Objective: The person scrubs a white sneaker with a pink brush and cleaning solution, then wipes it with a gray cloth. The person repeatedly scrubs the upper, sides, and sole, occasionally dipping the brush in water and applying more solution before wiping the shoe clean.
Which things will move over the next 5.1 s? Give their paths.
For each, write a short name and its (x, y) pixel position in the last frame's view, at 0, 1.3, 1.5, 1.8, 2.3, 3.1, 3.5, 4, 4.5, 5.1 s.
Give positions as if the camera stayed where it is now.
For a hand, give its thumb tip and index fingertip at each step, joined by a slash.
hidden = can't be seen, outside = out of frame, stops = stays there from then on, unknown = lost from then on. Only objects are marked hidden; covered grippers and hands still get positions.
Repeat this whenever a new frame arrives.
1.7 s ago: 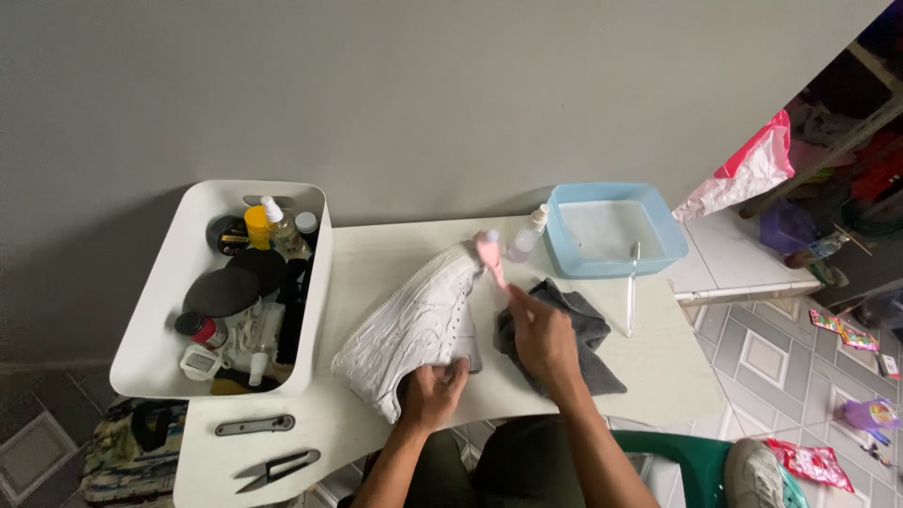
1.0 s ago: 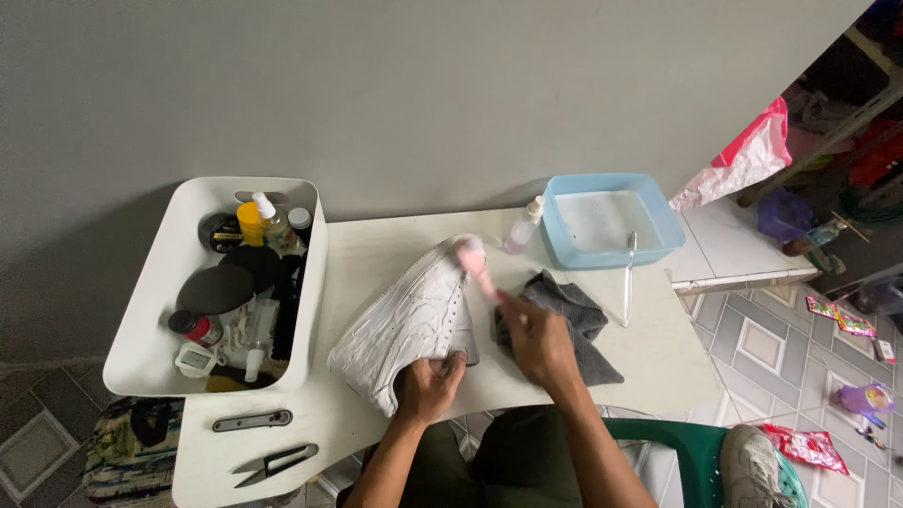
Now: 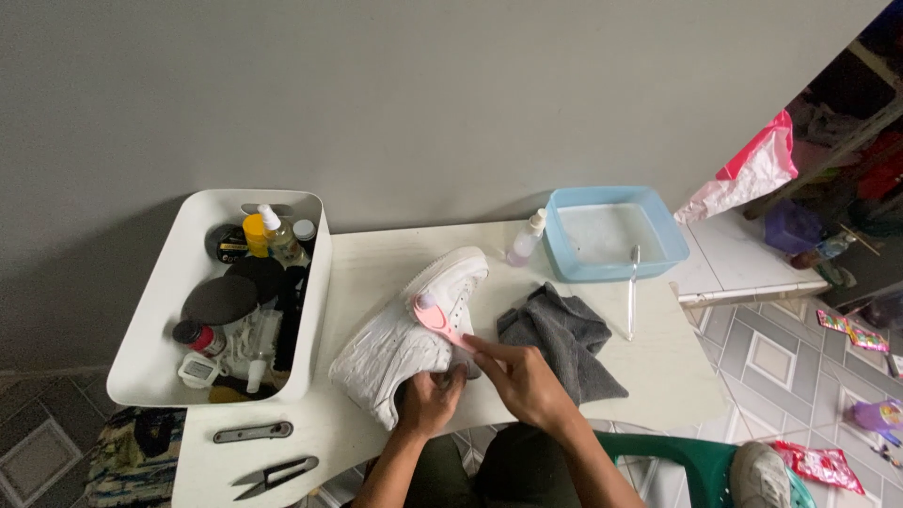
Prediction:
pink scrub brush: (459, 339) (468, 353) (490, 322) (474, 345) (481, 327) (483, 326) (475, 339) (470, 346) (478, 324) (472, 329)
left hand: (466, 366)/(450, 353) (465, 371)/(451, 379) (465, 367)/(463, 366) (466, 372)/(462, 375) (465, 374)/(460, 386) (463, 376)/(458, 389) (461, 374)/(451, 395) (473, 372)/(462, 383) (464, 373)/(452, 388) (475, 365)/(469, 376)
right hand: (491, 345)/(479, 324) (498, 358)/(486, 336) (507, 352)/(496, 333) (499, 366)/(490, 348) (492, 353)/(486, 333) (496, 355)/(487, 341) (497, 350)/(485, 342) (496, 351)/(490, 348) (495, 335)/(484, 329) (506, 337)/(493, 334)

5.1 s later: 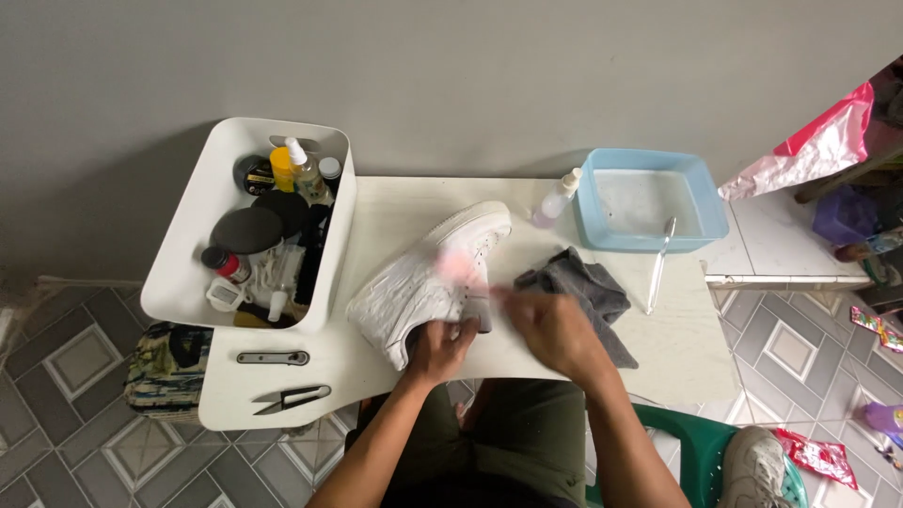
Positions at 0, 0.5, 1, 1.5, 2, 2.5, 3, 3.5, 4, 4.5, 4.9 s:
white sneaker: (423, 285) (422, 288) (425, 287) (424, 283) (424, 277) (424, 278) (426, 275) (435, 261) (440, 250) (439, 244) (439, 261)
pink scrub brush: (487, 289) (517, 240) (538, 218) (518, 214) (488, 215) (501, 214) (520, 203) (529, 195) (515, 212) (502, 207) (578, 221)
left hand: (485, 324)/(478, 334) (473, 330)/(464, 332) (476, 323)/(446, 356) (488, 314)/(461, 294) (490, 302)/(467, 317) (493, 298)/(463, 275) (488, 300)/(464, 294) (499, 277)/(472, 275) (505, 278)/(481, 265) (455, 352)/(448, 309) (493, 334)/(463, 301)
right hand: (519, 301)/(506, 296) (533, 284)/(529, 283) (540, 287)/(520, 263) (520, 278)/(507, 261) (526, 273)/(506, 256) (525, 276)/(513, 272) (536, 272)/(524, 261) (538, 265)/(522, 258) (533, 270)/(518, 264) (532, 273)/(503, 261) (578, 280)/(570, 265)

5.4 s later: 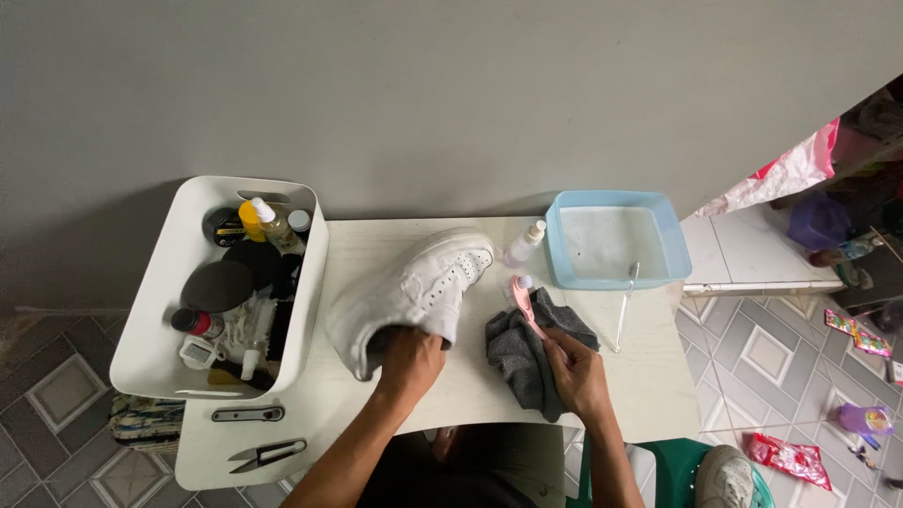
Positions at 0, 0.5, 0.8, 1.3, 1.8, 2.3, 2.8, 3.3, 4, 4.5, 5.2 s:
white sneaker: (405, 299) (426, 302) (425, 299) (419, 304) (408, 309) (408, 299) stops
pink scrub brush: (538, 326) (541, 327) (561, 326) (504, 341) stops
small clear spray bottle with purplish liquid: (523, 246) (523, 246) (523, 246) (523, 246) (523, 246) (517, 237) (530, 307) (480, 305) (428, 331) (503, 266) (515, 233)
left hand: (436, 339)/(429, 358) (437, 312)/(433, 308) (419, 354)/(422, 319) (400, 362)/(385, 307) (390, 365)/(347, 296) (390, 332)/(354, 305) (379, 323)/(351, 307) (380, 325)/(349, 305) stops
right hand: (548, 340)/(540, 329) (550, 340)/(541, 329) (566, 344)/(564, 330) (443, 341)/(434, 306) (444, 312)/(443, 277) (504, 236)/(527, 216) (547, 271)/(512, 259) (472, 298)/(479, 259) (415, 332)/(405, 302) (495, 266)/(493, 235) (507, 231)/(517, 209)

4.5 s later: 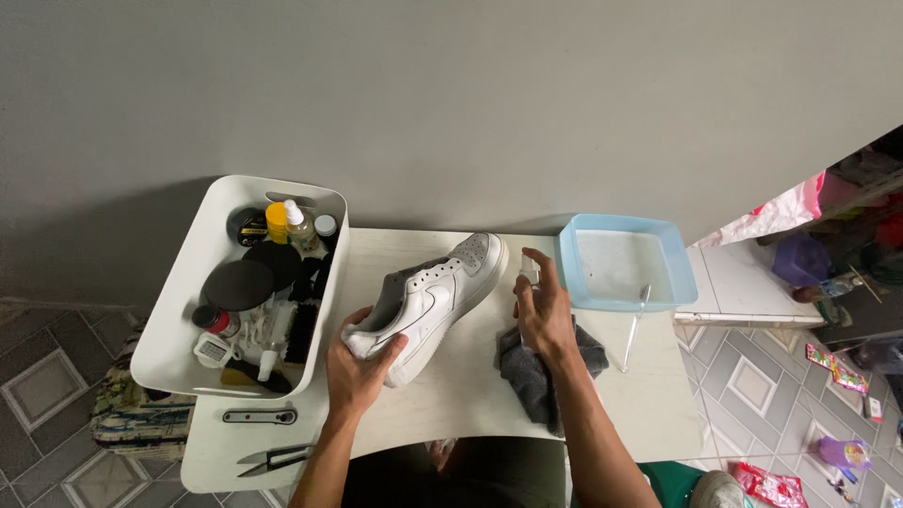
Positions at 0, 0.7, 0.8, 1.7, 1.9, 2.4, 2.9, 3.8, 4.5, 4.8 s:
pink scrub brush: (589, 347) (589, 347) (589, 347) (563, 327) (529, 315) (442, 351) (488, 322) (537, 333) (533, 341) (533, 341)
small clear spray bottle with purplish liquid: (528, 282) (539, 251) (538, 257) (537, 265) (537, 265) (537, 265) (537, 265) (537, 265) (498, 335) (478, 359)
left hand: (410, 337)/(373, 312) (407, 339)/(379, 311) (405, 336)/(379, 311) (401, 334)/(386, 316) (399, 341)/(376, 320) (371, 352)/(375, 334) (373, 350)/(375, 335) (375, 340)/(374, 334) stops
right hand: (524, 281)/(522, 251) (533, 249)/(543, 229) (532, 253)/(542, 233) (586, 367)/(582, 356) (559, 353)/(551, 335) (489, 364)/(478, 343) (517, 352)/(505, 333) (555, 342)/(558, 327) (501, 309)/(485, 309) (465, 321)/(464, 373)

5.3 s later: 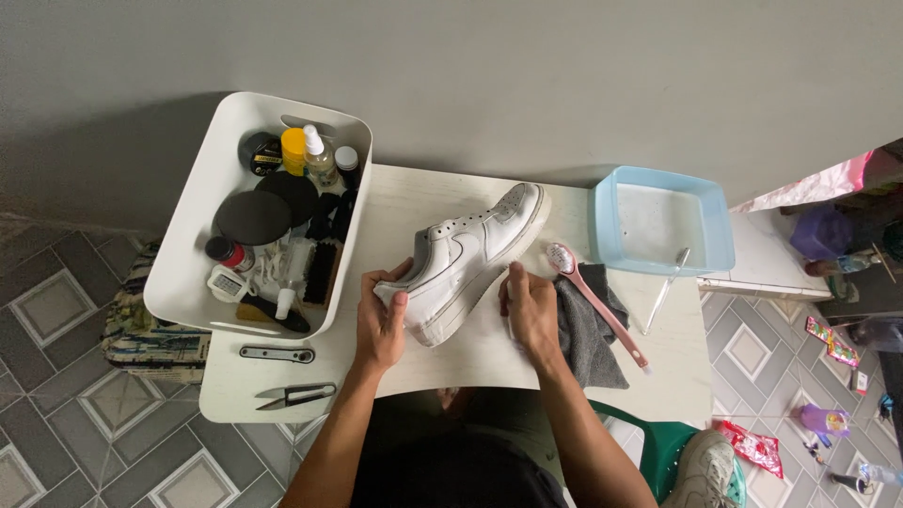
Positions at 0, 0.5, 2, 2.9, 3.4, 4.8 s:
pink scrub brush: (597, 303) (597, 303) (587, 286) (543, 265) (518, 289) (522, 258)
small clear spray bottle with purplish liquid: (514, 301) (588, 198) (581, 208) stops
left hand: (404, 291)/(397, 282) (407, 292)/(401, 284) (403, 286)/(401, 279) (408, 287)/(406, 283) (406, 294)/(404, 280) (420, 305)/(411, 289)
right hand: (509, 264)/(493, 305) (589, 182)/(590, 175) (565, 320)/(552, 306) (512, 303)/(497, 291) (506, 307)/(492, 290) (511, 263)/(496, 259)

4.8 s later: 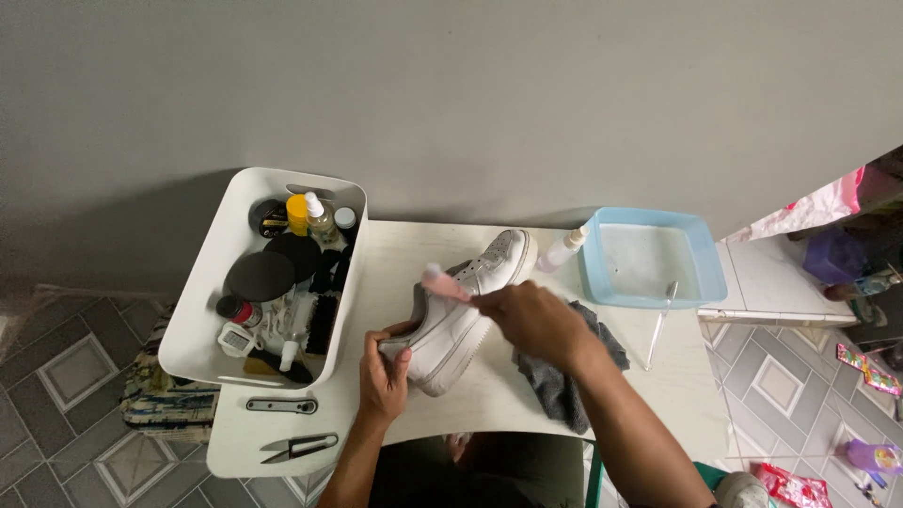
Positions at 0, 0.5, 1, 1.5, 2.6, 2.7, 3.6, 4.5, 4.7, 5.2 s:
white sneaker: (460, 310) (460, 312) (450, 302) stops
pink scrub brush: (474, 301) (473, 317) (497, 317) (521, 312) (498, 337) (502, 325) (482, 335) (473, 343) (495, 310) (515, 284)
left hand: (408, 350)/(401, 334) (409, 347)/(397, 338) (393, 336)/(391, 327) (392, 333)/(390, 330) (388, 335)/(386, 328) (385, 331)/(385, 326) (382, 333)/(383, 322) (388, 330)/(386, 324) (386, 334)/(385, 327) (390, 336)/(389, 331)
right hand: (492, 304)/(479, 301) (496, 317)/(484, 311) (507, 336)/(496, 319) (515, 343)/(505, 344) (499, 358)/(487, 344) (508, 346)/(498, 340) (501, 332)/(496, 340) (489, 347)/(482, 345) (510, 326)/(501, 324) (525, 301)/(519, 289)

